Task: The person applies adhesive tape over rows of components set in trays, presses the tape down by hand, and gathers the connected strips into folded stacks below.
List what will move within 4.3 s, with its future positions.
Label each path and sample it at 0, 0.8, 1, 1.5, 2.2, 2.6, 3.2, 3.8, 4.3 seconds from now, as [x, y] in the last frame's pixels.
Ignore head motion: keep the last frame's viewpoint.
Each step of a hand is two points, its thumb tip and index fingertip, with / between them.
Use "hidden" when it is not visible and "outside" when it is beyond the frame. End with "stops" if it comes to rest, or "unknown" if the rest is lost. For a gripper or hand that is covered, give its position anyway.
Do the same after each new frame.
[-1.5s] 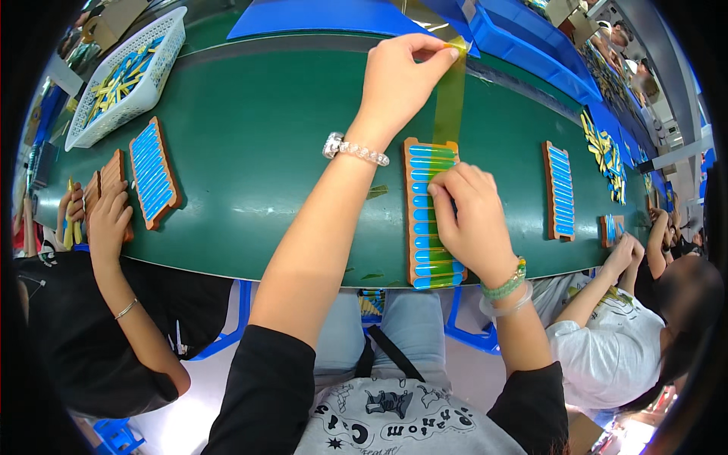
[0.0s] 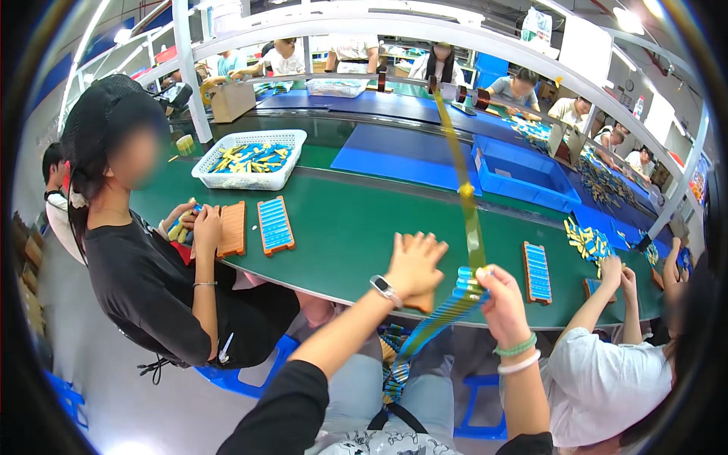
orange grooved tray: [419, 293] [349, 249] stops
orange grooved tray: [537, 273] [537, 273] [536, 278] [461, 284] [449, 284] stops
yellow translucent adhesive tape: [470, 216] [483, 265] [502, 269] [483, 323] [462, 294] [456, 226] [454, 232] stops
taped strip of blue components: [446, 313] [465, 386] [482, 386] [472, 388] [439, 391] [449, 342] [447, 335] [447, 335] [447, 318]
left hand: [436, 270]/[439, 241] [510, 282]/[544, 277] [526, 289]/[552, 285] [450, 306]/[482, 296] [465, 228]/[458, 229] [451, 186]/[445, 184] [453, 189]/[446, 175] stops
right hand: [481, 275]/[481, 281] [474, 380]/[465, 382] [491, 378]/[482, 381] [481, 383]/[476, 381] [451, 386]/[448, 389] [456, 336]/[456, 328] [454, 328]/[454, 317] stops

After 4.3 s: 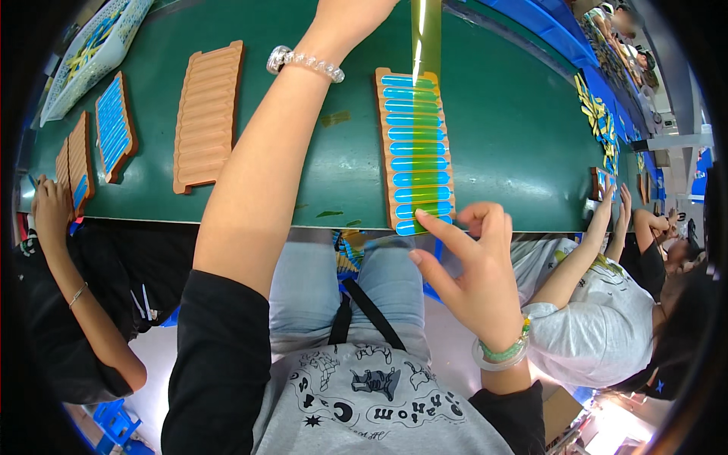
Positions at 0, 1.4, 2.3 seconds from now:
yellow translucent adhesive tape: [427, 45] [426, 36] [436, 17]
taped strip of blue components: [416, 225] [423, 196] [424, 169]
right hand: [429, 251]/[435, 217] [422, 122]/[422, 122] [436, 71]/[435, 68]

